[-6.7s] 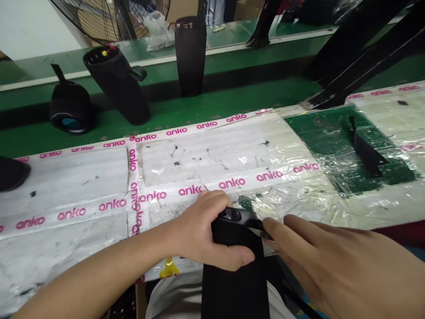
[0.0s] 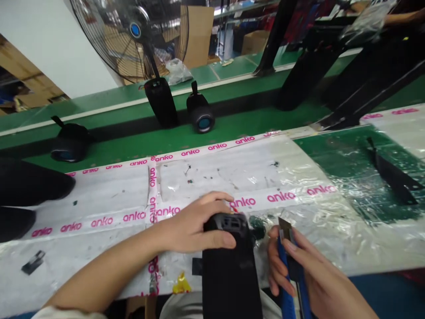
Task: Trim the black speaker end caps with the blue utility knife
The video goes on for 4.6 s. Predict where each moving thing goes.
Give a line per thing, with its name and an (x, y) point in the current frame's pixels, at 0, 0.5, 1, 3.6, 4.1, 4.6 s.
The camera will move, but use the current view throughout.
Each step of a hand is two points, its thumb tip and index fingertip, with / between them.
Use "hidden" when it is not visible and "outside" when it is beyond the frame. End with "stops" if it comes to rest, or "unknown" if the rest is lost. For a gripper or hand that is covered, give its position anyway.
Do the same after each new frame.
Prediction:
black fabric-covered cylindrical speaker: (230, 270) (222, 265) (218, 255) (232, 279) (247, 280) (227, 287)
blue utility knife: hidden (266, 257) (257, 254) hidden hidden (273, 272)
left hand: (237, 248)/(232, 221) (236, 224)/(226, 224) (232, 220)/(222, 224) (272, 315)/(224, 245) outside/(233, 249) (236, 305)/(241, 245)

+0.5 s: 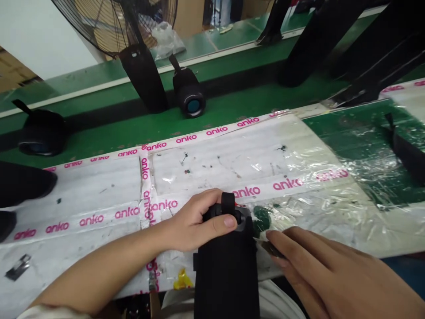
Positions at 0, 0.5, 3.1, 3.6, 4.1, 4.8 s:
black fabric-covered cylindrical speaker: (226, 268) (222, 256) (239, 282) (254, 280) (232, 288) (232, 283)
blue utility knife: (276, 253) (261, 246) hidden hidden (283, 269) (286, 284)
left hand: (242, 221)/(229, 217) (237, 216)/(224, 218) outside/(227, 240) outside/(237, 244) (243, 307)/(247, 240) (264, 317)/(238, 251)
right hand: (288, 251)/(261, 239) (267, 244)/(251, 224) unknown

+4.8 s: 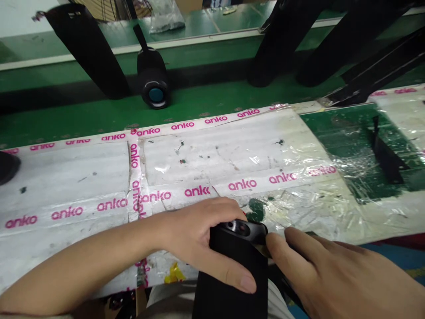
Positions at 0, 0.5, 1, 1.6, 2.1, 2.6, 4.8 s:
black fabric-covered cylindrical speaker: (232, 279) (236, 289) (236, 291) (236, 285) (246, 297) (277, 299) (238, 278)
blue utility knife: (278, 273) (274, 261) (270, 250) hidden hidden (352, 306) hidden
left hand: (268, 316)/(237, 245) (256, 290)/(230, 240) (266, 299)/(229, 236) (275, 306)/(232, 239) (267, 286)/(225, 234) outside/(262, 222) (252, 299)/(242, 235)

